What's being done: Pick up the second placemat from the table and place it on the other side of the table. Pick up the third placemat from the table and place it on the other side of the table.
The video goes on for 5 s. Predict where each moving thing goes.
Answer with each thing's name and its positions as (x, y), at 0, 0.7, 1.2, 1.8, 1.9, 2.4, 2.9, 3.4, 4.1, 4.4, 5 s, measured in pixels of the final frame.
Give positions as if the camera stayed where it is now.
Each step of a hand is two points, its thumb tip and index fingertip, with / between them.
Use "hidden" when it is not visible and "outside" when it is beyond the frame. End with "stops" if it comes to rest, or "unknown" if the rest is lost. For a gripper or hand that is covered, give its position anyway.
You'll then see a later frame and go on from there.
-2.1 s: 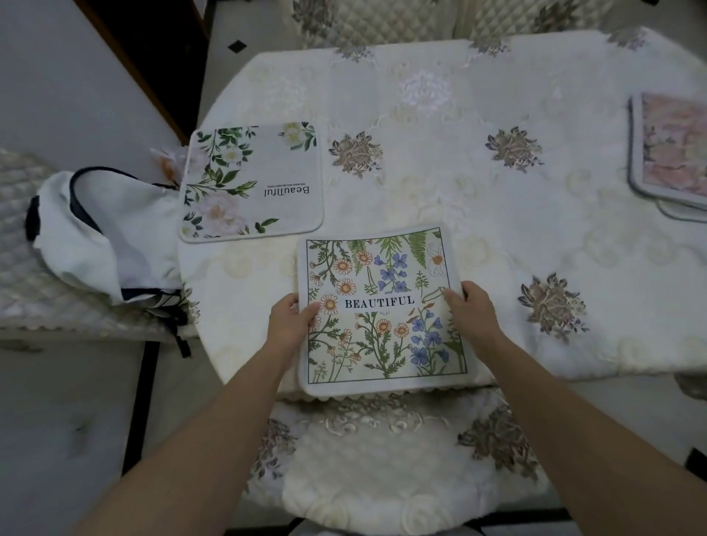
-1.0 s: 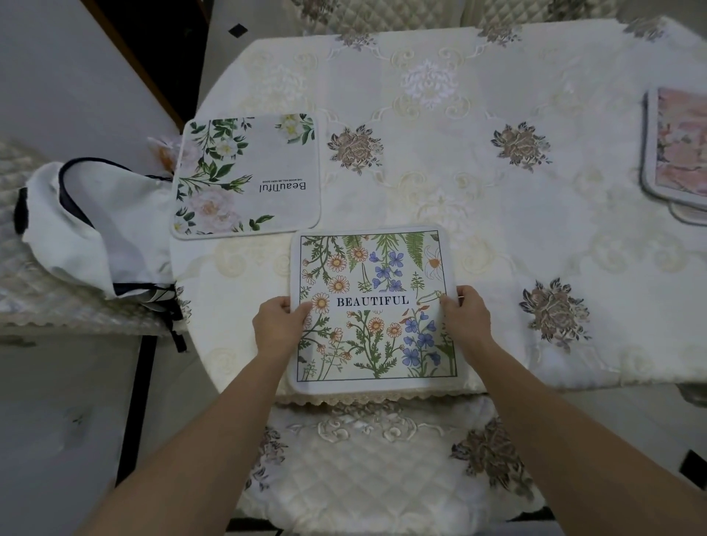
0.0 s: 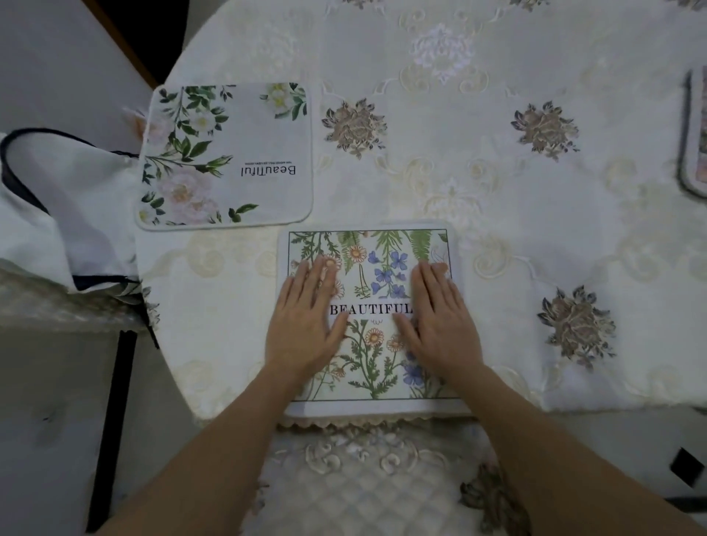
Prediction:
left hand: (345, 311)/(326, 266) (382, 332)/(370, 276) (430, 341)/(420, 277) (682, 481)/(691, 416) outside outside outside outside outside outside outside
right hand: (399, 313)/(422, 271) (447, 327)/(451, 284) (482, 338)/(488, 290) outside outside outside outside outside outside outside outside

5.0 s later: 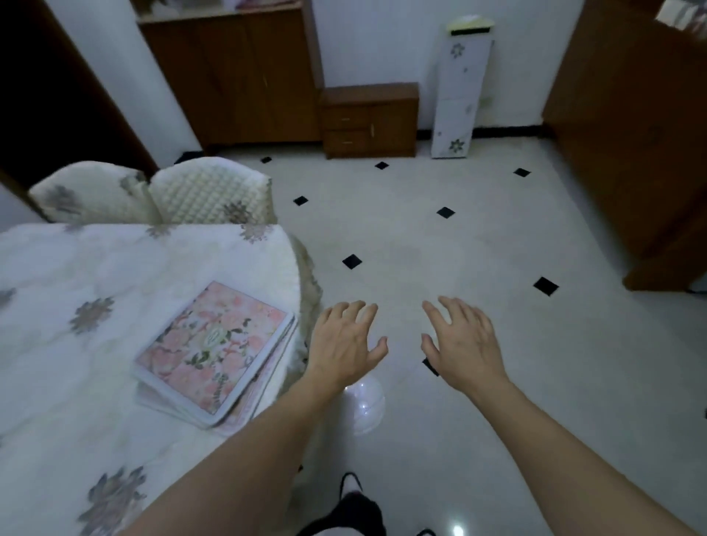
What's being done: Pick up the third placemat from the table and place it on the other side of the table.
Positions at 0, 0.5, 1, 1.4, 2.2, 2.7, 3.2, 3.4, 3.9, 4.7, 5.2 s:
pink floral placemat: (213, 340) (213, 340) (213, 340) (212, 338) (218, 337) (159, 277) (173, 240) (213, 224) (309, 182) (338, 131) (303, 119)
left hand: (383, 340)/(368, 314) (269, 306)/(254, 294) (194, 302)/(176, 300) (184, 351)/(159, 364) (172, 368)/(173, 380) (97, 304)/(103, 312) (108, 255)/(110, 265) (154, 232)/(156, 243) (259, 175)/(257, 182) (303, 121)/(301, 127) (273, 113)/(273, 115)
right hand: (428, 342)/(432, 311) (303, 298)/(297, 276) (227, 278)/(218, 263) (235, 294)/(226, 281) (239, 294)/(246, 290) (191, 233)/(197, 239) (202, 196)/(206, 208) (246, 188)/(249, 195) (350, 160)/(353, 170) (368, 114)/(369, 121) (327, 101)/(330, 108)

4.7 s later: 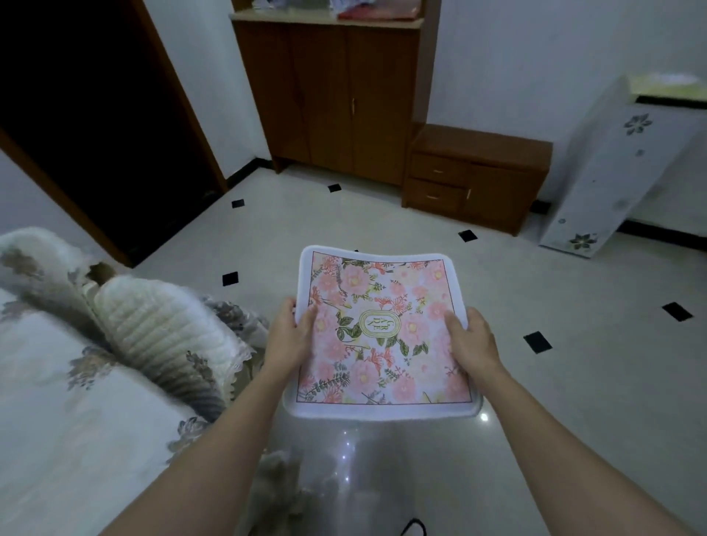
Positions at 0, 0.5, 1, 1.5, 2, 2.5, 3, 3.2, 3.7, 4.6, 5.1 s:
pink floral placemat: (380, 324) (337, 243) (268, 178) (226, 154) (186, 130) (99, 146) outside outside outside outside outside
left hand: (314, 304)/(310, 309) (283, 246)/(282, 249) (226, 190)/(226, 195) (189, 165)/(188, 174) (149, 149)/(151, 151) (63, 172)/(63, 178) outside outside outside outside outside
right hand: (450, 312)/(449, 320) (389, 232)/(391, 240) (309, 167)/(314, 175) (259, 148)/(265, 156) (208, 126)/(213, 134) (117, 137)/(122, 144) outside outside outside outside outside

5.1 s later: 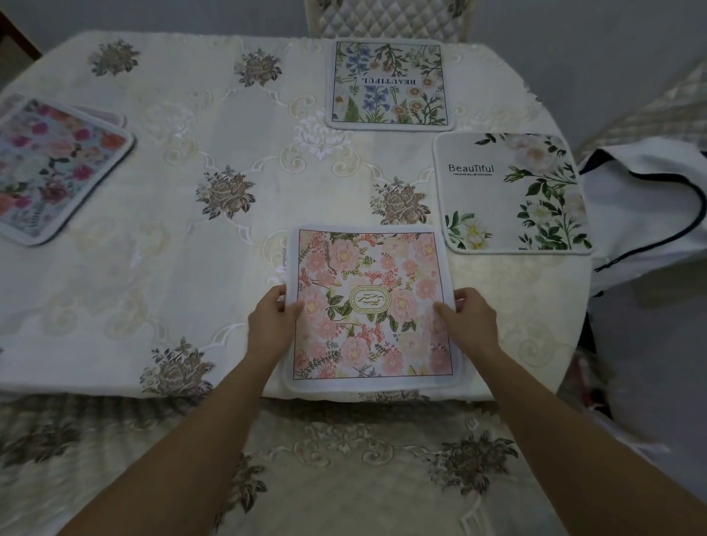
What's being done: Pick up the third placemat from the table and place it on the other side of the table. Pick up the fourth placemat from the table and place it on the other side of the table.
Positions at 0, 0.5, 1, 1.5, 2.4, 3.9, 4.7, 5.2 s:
left hand: (300, 300)/(296, 290) (302, 305)/(285, 283) (365, 305)/(360, 271) (345, 304)/(327, 264) (398, 286)/(385, 230) outside outside outside
right hand: (439, 302)/(450, 299) (436, 309)/(459, 306) (370, 304)/(376, 273) (396, 300)/(419, 264) (460, 295)/(477, 250) outside outside outside

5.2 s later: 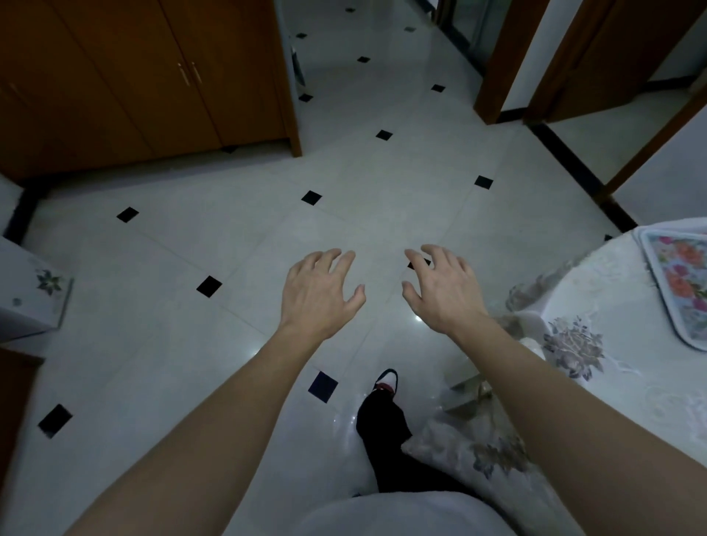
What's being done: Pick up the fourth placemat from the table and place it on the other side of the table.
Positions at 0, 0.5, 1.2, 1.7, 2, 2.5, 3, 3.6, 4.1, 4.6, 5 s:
blue placemat with pink roses: (685, 282) (685, 282) (685, 282) (685, 282) (685, 282) (685, 282) (685, 282) outside (700, 304) outside outside
left hand: (357, 287)/(345, 260) (411, 170)/(402, 155) (508, 104)/(507, 101) (589, 78)/(599, 80) (624, 87)/(640, 83) outside outside outside outside outside outside
right hand: (407, 285)/(414, 257) (443, 175)/(452, 159) (536, 124)/(553, 118) (612, 107)/(639, 107) (647, 111)/(672, 115) outside outside outside/(704, 294) (701, 281)/(673, 284) outside outside

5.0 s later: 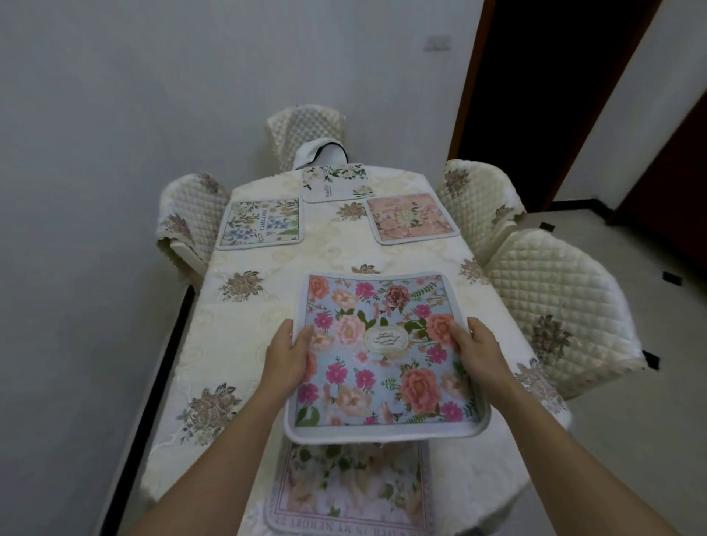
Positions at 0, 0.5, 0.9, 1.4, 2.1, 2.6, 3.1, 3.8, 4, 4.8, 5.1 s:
blue placemat with pink roses: (386, 340) (345, 353) (230, 419) outside outside outside (34, 314) (178, 246) (209, 250) (244, 316) (248, 328)
left hand: (308, 326)/(310, 335) (260, 350)/(263, 361) (101, 479)/(109, 477) outside outside outside outside (126, 217)/(132, 218) (172, 212)/(180, 216) (239, 267)/(245, 268) (245, 282)/(249, 282)
right hand: (451, 322)/(446, 333) (406, 326)/(408, 340) (282, 359)/(294, 372) (92, 471)/(109, 467) outside outside (71, 279)/(80, 284) (209, 240)/(212, 253) (230, 250)/(232, 264) (229, 343)/(234, 349) (233, 356)/(239, 362)

